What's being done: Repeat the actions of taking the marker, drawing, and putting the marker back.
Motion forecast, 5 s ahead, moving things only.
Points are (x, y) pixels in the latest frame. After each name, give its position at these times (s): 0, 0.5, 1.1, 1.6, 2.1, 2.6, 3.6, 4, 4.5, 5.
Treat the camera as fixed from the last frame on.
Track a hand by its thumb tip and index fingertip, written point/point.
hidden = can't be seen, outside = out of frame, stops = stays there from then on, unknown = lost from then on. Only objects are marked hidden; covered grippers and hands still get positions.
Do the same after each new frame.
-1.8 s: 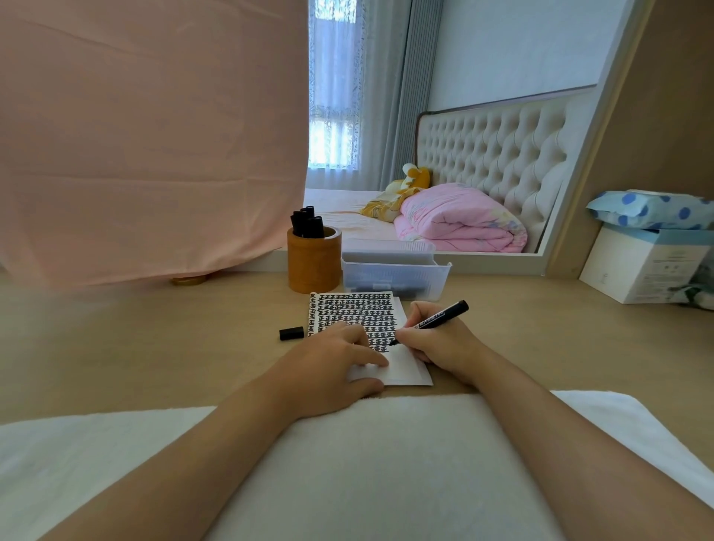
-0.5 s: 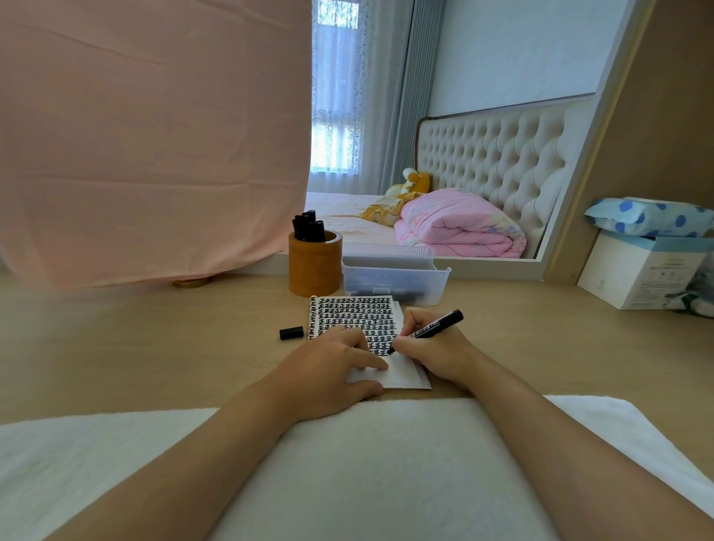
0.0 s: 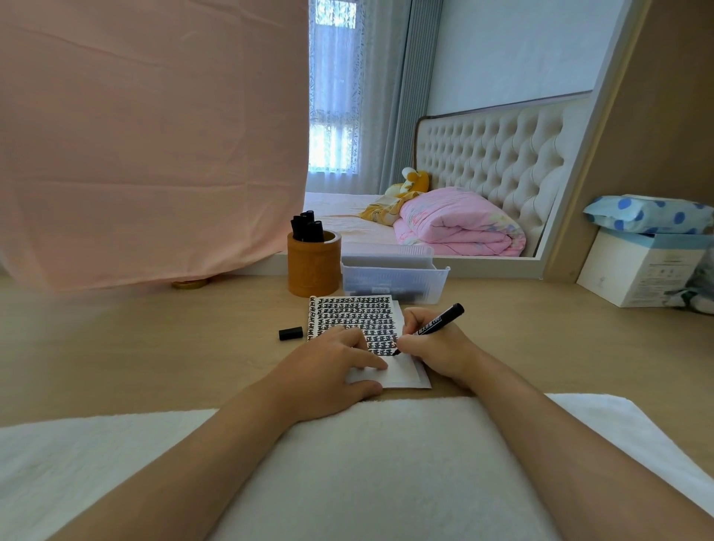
black marker: (432, 327) (415, 304) (373, 310) (367, 322) (355, 328) (349, 316) (327, 216) (324, 228) (325, 232) hidden
black marker cap: (290, 334) (297, 324) (306, 312) (323, 321) (328, 329) (328, 307) (330, 200) (323, 221) (325, 224) hidden
left hand: (387, 381)/(395, 354) (327, 316)/(335, 304) (309, 316)/(314, 305) (327, 324)/(335, 311) (329, 327)/(336, 329) (335, 313)/(348, 296) (325, 253)/(294, 227) (323, 252)/(304, 225) (332, 254)/(297, 227) (365, 262)/(377, 253)
right hand: (397, 344)/(409, 342) (396, 306)/(378, 297) (372, 316)/(363, 300) (366, 326)/(353, 312) (352, 326)/(340, 316) (351, 314)/(336, 316) (327, 220)/(323, 215) (324, 237)/(322, 236) (398, 266)/(385, 272) (389, 276)/(388, 274)

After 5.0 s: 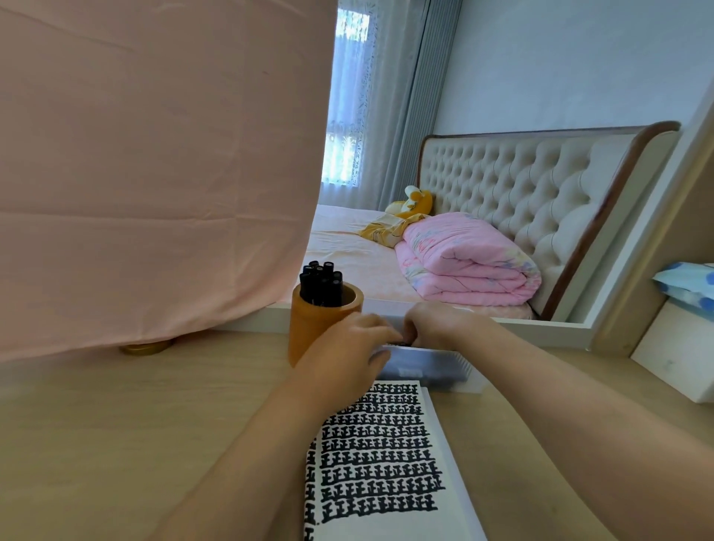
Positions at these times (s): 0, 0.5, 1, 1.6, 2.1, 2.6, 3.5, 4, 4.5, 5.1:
black marker: (413, 327) (416, 309) (439, 366) (460, 453) (421, 497) (403, 501) (440, 463) (512, 471) (521, 470) (523, 509)
black marker cap: hidden (394, 307) (417, 329) (466, 376) (378, 469) (374, 483) (289, 458) (290, 470) (291, 483) (291, 483)
left hand: (392, 344)/(409, 330) (384, 346)/(398, 324) (408, 360)/(418, 348) (420, 467)/(426, 451) (380, 488)/(397, 436) (377, 470)/(380, 451) (293, 447)/(294, 432) (432, 504)/(445, 489) outside/(456, 530) outside/(452, 526)
right hand: (412, 345)/(410, 340) (409, 312)/(391, 303) (442, 375)/(430, 356) (449, 384)/(426, 377) (402, 471)/(400, 488) (392, 471)/(378, 454) (434, 444)/(415, 423) (451, 441)/(441, 421) (455, 444)/(465, 456) (447, 485)/(472, 498)

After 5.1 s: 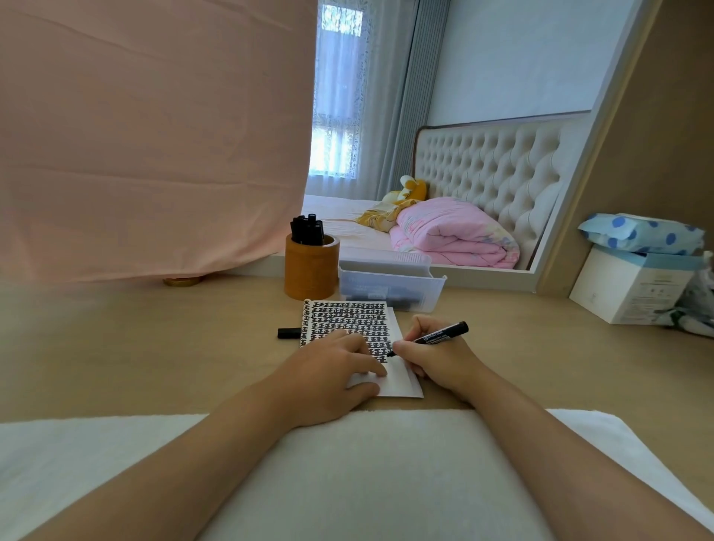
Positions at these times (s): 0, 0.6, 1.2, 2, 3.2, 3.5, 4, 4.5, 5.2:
black marker: (431, 338) (432, 340) (431, 341) (395, 325) (363, 328) (357, 331) (358, 322) (361, 229) (319, 230)
black marker cap: (289, 334) (289, 334) (289, 334) hidden (335, 327) (335, 329) (337, 312) (361, 200) (318, 222)
left hand: (385, 382)/(393, 362) (385, 382)/(393, 363) (384, 383)/(393, 362) (300, 316)/(309, 300) (331, 325)/(341, 328) (329, 326)/(336, 340) (343, 314)/(354, 313) (305, 229)/(289, 211) (320, 246)/(307, 215)
right hand: (393, 344)/(408, 349) (393, 349)/(410, 352) (392, 351)/(409, 354) (393, 315)/(367, 300) (363, 332)/(354, 314) (356, 330)/(346, 323) (364, 319)/(350, 324) (359, 222)/(358, 218) (318, 234)/(323, 247)

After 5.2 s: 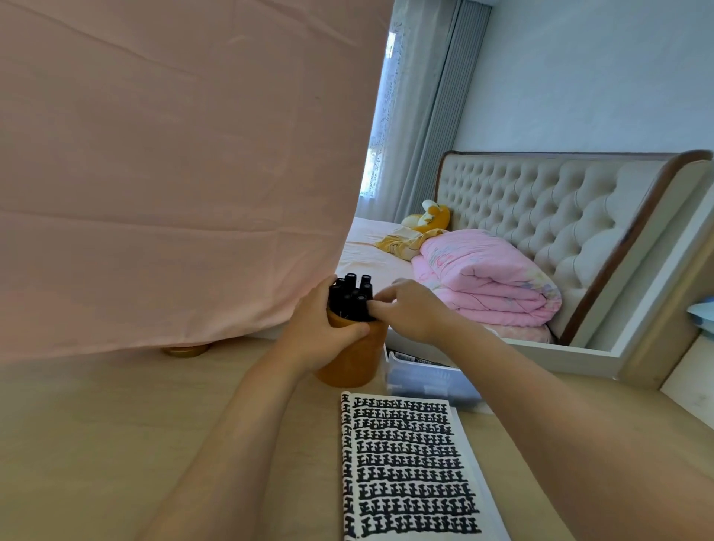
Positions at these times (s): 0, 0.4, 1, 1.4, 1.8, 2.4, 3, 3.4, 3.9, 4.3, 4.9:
black marker: hidden hidden (418, 342) (455, 353) (478, 383) (462, 485) (443, 485) (443, 485) (466, 456) (475, 461) (532, 461)
black marker cap: hidden hidden hidden hidden (532, 372) (435, 473) (419, 489) (415, 484) (317, 453) (328, 451) (333, 473)
left hand: (370, 324)/(355, 281) (378, 327)/(357, 287) (376, 306)/(350, 266) (440, 347)/(450, 324) (451, 403)/(457, 386) (435, 479)/(450, 437) (422, 478)/(416, 467) (411, 479)/(415, 463) (319, 443)/(330, 414) (339, 441)/(335, 417) outside
right hand: (365, 304)/(371, 321) (413, 313)/(401, 318) (427, 342)/(421, 341) (465, 362)/(448, 348) (488, 386)/(485, 369) (455, 482)/(451, 501) (441, 489)/(424, 470) (439, 491)/(427, 485) (466, 461)/(441, 431) (472, 465)/(477, 451) (495, 453)/(484, 442)

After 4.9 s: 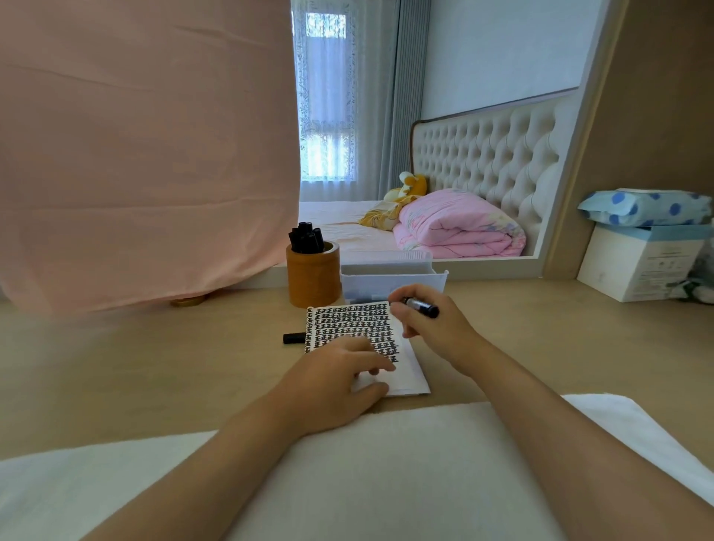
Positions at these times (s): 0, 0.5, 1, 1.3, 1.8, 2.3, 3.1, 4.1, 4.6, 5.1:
black marker: (418, 306) (433, 328) (437, 335) (437, 337) (438, 337) (437, 339) (395, 317) (366, 326) (357, 334) (352, 329)
black marker cap: (295, 338) (295, 338) (295, 338) (295, 338) (295, 338) (295, 338) (301, 337) (313, 330) (328, 334) (331, 324)
left hand: (392, 380)/(401, 359) (393, 389)/(401, 362) (392, 387)/(401, 360) (393, 387)/(402, 361) (393, 387)/(402, 361) (393, 386)/(402, 361) (316, 325)/(325, 304) (323, 337)/(327, 322) (332, 331)/(337, 341) (337, 323)/(345, 324)
right hand: (395, 306)/(387, 301) (404, 334)/(409, 338) (405, 347)/(417, 348) (403, 348)/(416, 348) (406, 349)/(418, 348) (404, 351)/(417, 352) (386, 315)/(365, 297) (368, 328)/(359, 314) (356, 335)/(346, 319) (352, 329)/(340, 335)

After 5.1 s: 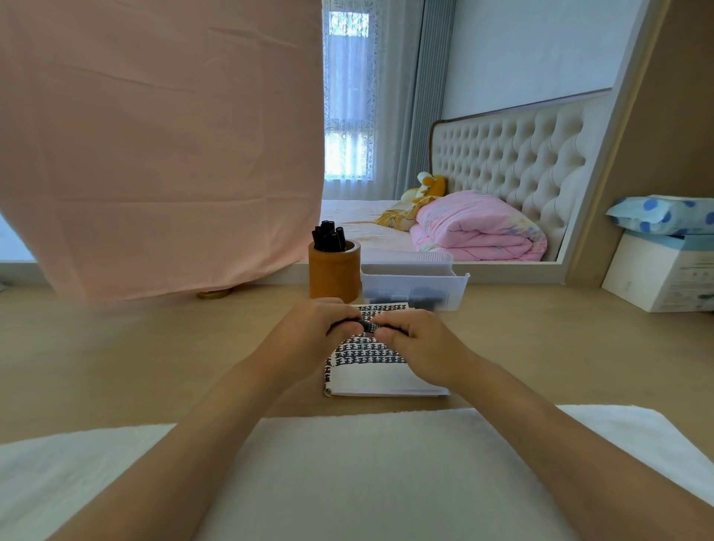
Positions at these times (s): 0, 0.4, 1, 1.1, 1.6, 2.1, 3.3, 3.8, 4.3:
black marker: (375, 328) (370, 284) (355, 219) (350, 227) hidden hidden hidden hidden hidden
black marker: hidden hidden hidden hidden hidden hidden (394, 247) (360, 305) (343, 346)
black marker cap: (354, 322) (352, 272) (360, 196) (352, 207) hidden hidden hidden hidden hidden
left hand: (360, 321)/(367, 323) (344, 277)/(345, 259) (344, 244)/(321, 211) (340, 242)/(325, 211) (346, 225)/(355, 217) (381, 264)/(390, 262) (381, 269)/(384, 257) (338, 306)/(347, 278) (320, 345)/(327, 337)
right hand: (375, 328)/(362, 334) (374, 286)/(363, 283) (354, 219)/(350, 215) (350, 229)/(345, 226) (362, 234)/(352, 237) (408, 274)/(400, 284) (390, 249)/(386, 246) (352, 302)/(346, 312) (333, 344)/(328, 351)

